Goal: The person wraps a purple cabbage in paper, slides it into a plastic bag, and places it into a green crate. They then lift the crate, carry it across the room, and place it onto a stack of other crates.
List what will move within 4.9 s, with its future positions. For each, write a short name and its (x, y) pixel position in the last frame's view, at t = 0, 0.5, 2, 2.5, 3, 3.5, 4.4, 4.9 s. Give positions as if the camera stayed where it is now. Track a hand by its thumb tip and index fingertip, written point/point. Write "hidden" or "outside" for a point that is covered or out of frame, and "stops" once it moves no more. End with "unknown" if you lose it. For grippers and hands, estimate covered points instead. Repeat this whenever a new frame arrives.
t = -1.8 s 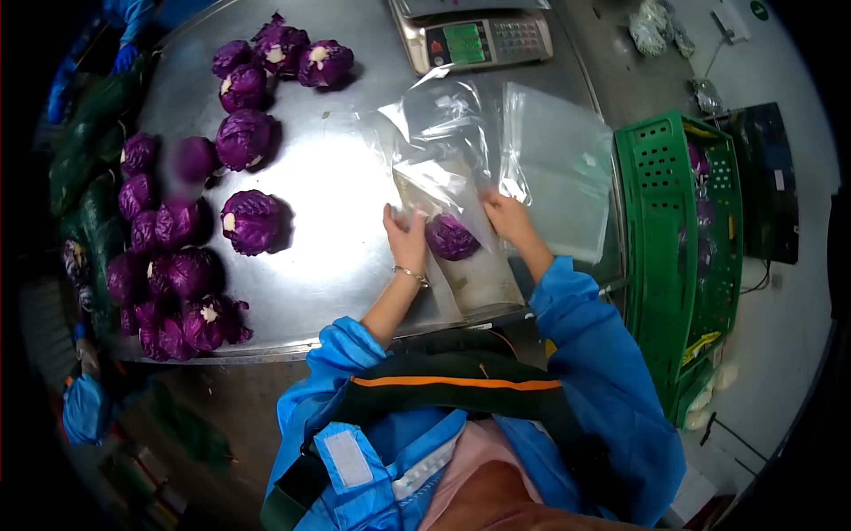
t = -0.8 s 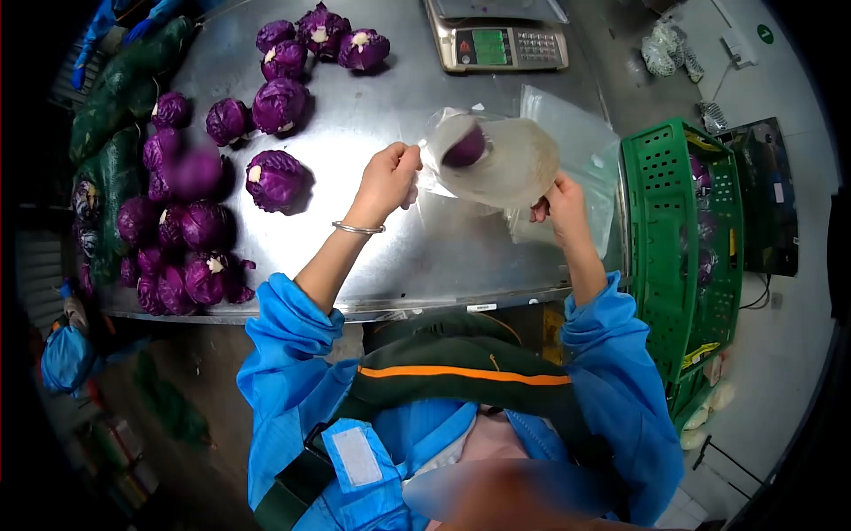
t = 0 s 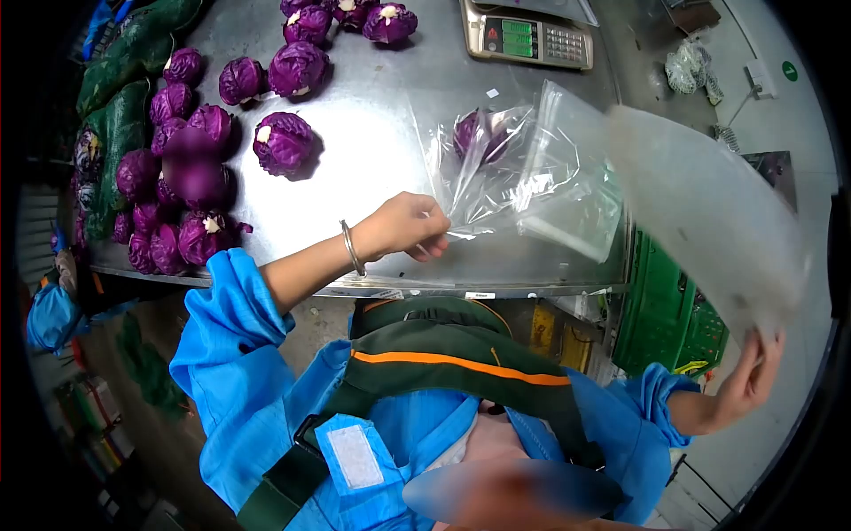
purple cabbage: (480, 137) (480, 137) (480, 137) (513, 185) (390, 247) (440, 250) hidden hidden
clear plastic bag: (476, 175) (462, 187) (466, 214) (486, 207) (404, 257) (427, 255) hidden hidden
translucent stained wrapping sheet: (711, 219) (583, 206) (583, 206) (583, 206) (583, 206) (583, 206) (583, 206) (574, 188)
left hand: (449, 220)/(442, 230) (433, 220)/(432, 238) (437, 246)/(443, 265) (440, 177)/(445, 173) (353, 237)/(349, 251) (377, 237)/(396, 216) (353, 161)/(333, 127) (262, 149)/(251, 156)
right hand: (746, 327)/(748, 317) (431, 246)/(432, 239) (577, 376)/(579, 374) (544, 241)/(550, 231) (462, 255)/(471, 266) (459, 253)/(443, 244) (707, 274)/(704, 275) (598, 228)/(614, 221)

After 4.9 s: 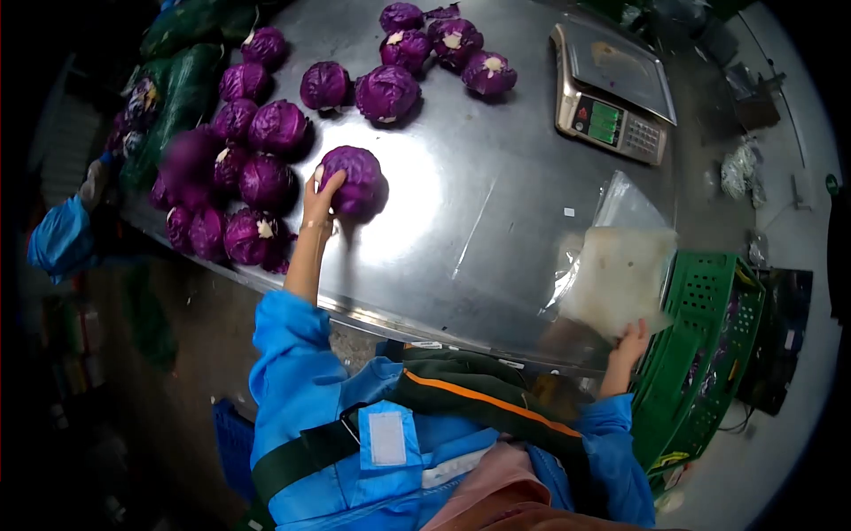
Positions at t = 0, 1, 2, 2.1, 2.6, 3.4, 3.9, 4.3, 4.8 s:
translucent stained wrapping sheet: (618, 281) (535, 272) (535, 280) (537, 277) (532, 276) (511, 312) (506, 316) (506, 316) (512, 273)
purple cabbage: (351, 181) (532, 284) (530, 310) (532, 308) (527, 306) (512, 282) stops
clear plastic bag: hidden hidden (539, 171) (540, 177) (536, 181) (528, 181) (516, 183) (522, 198) (518, 236)
left hand: (343, 174)/(324, 173) (518, 282)/(518, 250) (525, 222)/(522, 217) (522, 223)/(519, 220) (517, 239)/(518, 237) (500, 247)/(479, 217) (488, 237)/(482, 227) (465, 279)/(457, 250) (473, 295)/(481, 273)
right hand: (630, 322)/(645, 317) (548, 242)/(552, 236) (551, 274)/(552, 263) (554, 272)/(556, 262) (547, 274)/(548, 263) (549, 247)/(552, 234) (546, 240)/(545, 238) (551, 278)/(550, 271) (548, 309)/(548, 299)

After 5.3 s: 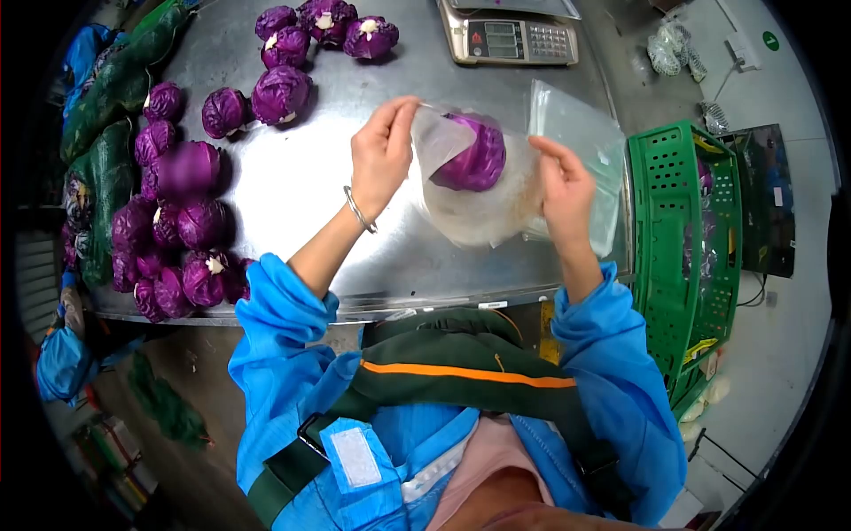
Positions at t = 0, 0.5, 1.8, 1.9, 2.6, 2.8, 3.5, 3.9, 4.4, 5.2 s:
translucent stained wrapping sheet: (479, 199) (490, 240) (639, 120) (675, 155) (581, 203) stops
purple cabbage: (468, 153) (461, 167) (436, 204) (426, 212) (424, 232) (424, 232) (424, 232) (422, 289) (421, 291) (757, 285)
clear plastic bag: (459, 139) (437, 194) (450, 236) (451, 261) (439, 269) (435, 277) (444, 267) (438, 269) (425, 280) (750, 285)
left hand: (414, 124)/(423, 113) (425, 186)/(428, 181) (413, 226)/(406, 242) (414, 243)/(404, 259) (384, 291)/(383, 298) (368, 311)/(366, 314) (412, 291)/(421, 279) (378, 237)/(372, 251) (403, 278)/(413, 255) (564, 193)/(588, 157)
right hand: (545, 157)/(532, 144) (549, 202)/(552, 167) (808, 306)/(807, 277) (724, 304)/(726, 279) (508, 426)/(509, 420) (603, 346)/(601, 345) (492, 293)/(487, 286) (515, 227)/(511, 247) (448, 287)/(446, 253) (759, 295)/(753, 271)

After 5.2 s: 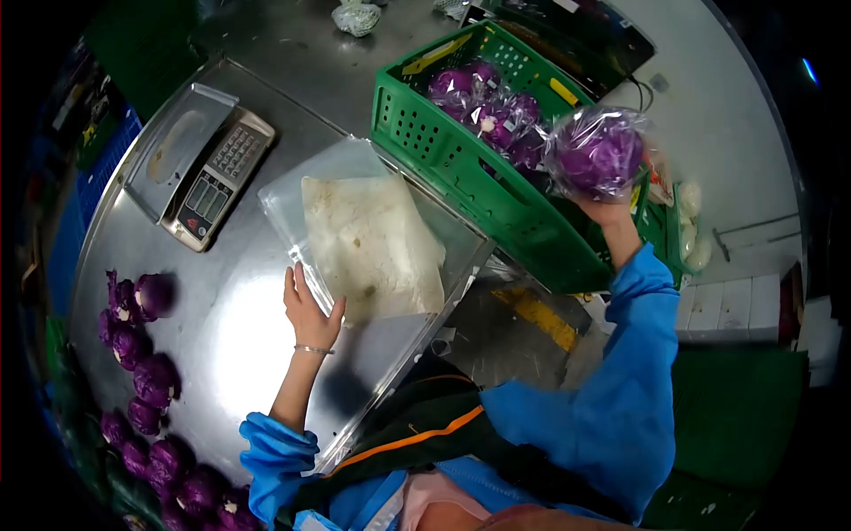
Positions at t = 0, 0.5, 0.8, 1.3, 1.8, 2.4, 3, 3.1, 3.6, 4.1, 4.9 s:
translucent stained wrapping sheet: (372, 248) (372, 248) (372, 248) (300, 368) (278, 375) (306, 359) (337, 407) (328, 400) (288, 378) (281, 393) (262, 414)
purple cabbage: (156, 380) (156, 380) (152, 380) (193, 405) (291, 372) (318, 350) (315, 372) (314, 377) (311, 401) (303, 409) (278, 425)
clear plastic bag: hidden hidden hidden hidden hidden hidden (356, 251) (353, 250) (213, 299) (227, 319) (222, 348)
left hand: (324, 298)/(299, 264) (292, 392)/(259, 373) (153, 384)/(131, 410) (197, 441)/(155, 410) (247, 409)/(260, 403) (303, 380)/(274, 354) (362, 272)/(360, 265) (330, 231)/(330, 229) (254, 352)/(251, 344) (249, 370)/(235, 351) (262, 415)/(240, 416)
right hand: (620, 146)/(588, 131) (534, 144)/(529, 140) (369, 291)/(366, 246) (304, 368)/(298, 354) (287, 370)/(294, 335) (281, 324)/(283, 322) (294, 374)/(284, 356) (290, 368)/(286, 350) (302, 373)/(289, 360) (282, 374)/(278, 364) (301, 360)/(283, 354)

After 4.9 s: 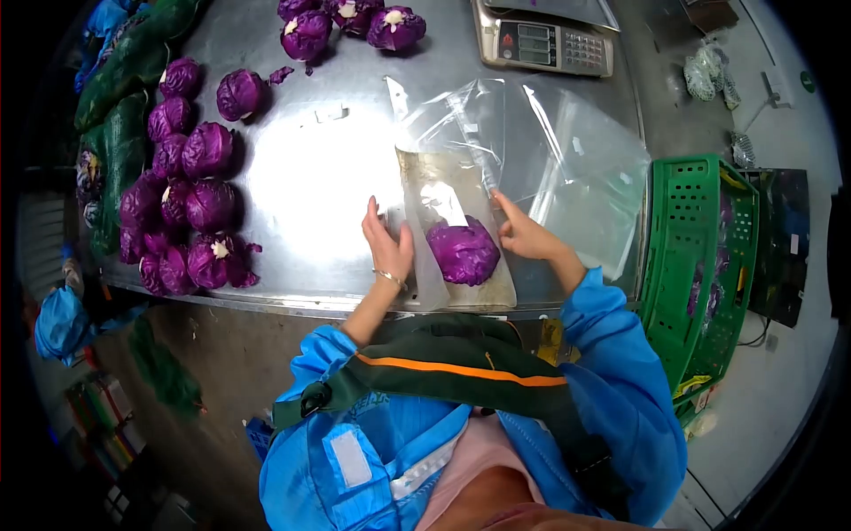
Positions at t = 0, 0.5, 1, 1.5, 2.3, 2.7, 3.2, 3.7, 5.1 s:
translucent stained wrapping sheet: (452, 226) (452, 226) (452, 226) (452, 226) (453, 275) (470, 286) (484, 300) (503, 279) (559, 248)
purple cabbage: (463, 251) (463, 251) (463, 251) (463, 251) (449, 223) (456, 210) (465, 253) (465, 282) (434, 304)
clear plastic bag: (449, 139) (434, 187) (442, 198) (431, 191) (443, 228) (455, 212) (472, 234) (453, 270) (429, 322)
left hand: (399, 222)/(381, 199) (420, 269)/(416, 256) (420, 296)/(424, 285) (404, 291)/(401, 267) (380, 184)/(391, 170) (398, 186)/(413, 172) (438, 232)/(446, 217) (436, 274)/(429, 246) (402, 343)/(401, 353)
right hand: (500, 227)/(491, 206) (505, 257)/(503, 253) (502, 269)/(504, 264) (487, 265)/(484, 261) (539, 220)/(534, 187) (553, 246)/(548, 227) (545, 268)/(534, 253) (500, 383)/(495, 366) (396, 379)/(407, 374)

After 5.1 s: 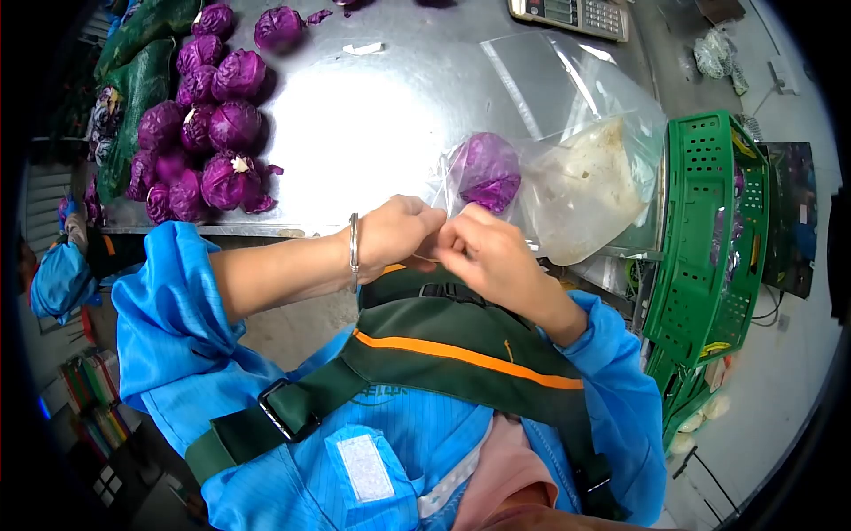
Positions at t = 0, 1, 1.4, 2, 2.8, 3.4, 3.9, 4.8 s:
translucent stained wrapping sheet: (582, 192) (582, 192) (582, 192) (582, 192) (582, 192) (593, 179) (481, 101) (500, 136)
purple cabbage: (485, 171) (467, 190) (468, 187) (767, 282) hidden hidden hidden hidden
clear plastic bag: (481, 186) (469, 188) (466, 192) (764, 289) hidden hidden hidden hidden
purple cabbage: outside outside outside outside outside outside outside (510, 146)
left hand: (449, 211)/(444, 233) (417, 124)/(415, 143) (441, 200)/(454, 159) (567, 298)/(653, 290) (539, 158)/(533, 150) (354, 21)/(312, 2) outside (502, 149)/(482, 106)
right hand: (441, 250)/(454, 246) (530, 175)/(523, 185) (478, 226)/(500, 171) (768, 309)/(768, 284) (714, 262)/(702, 260) (620, 207)/(640, 207) (539, 112)/(542, 102) (528, 132)/(524, 125)

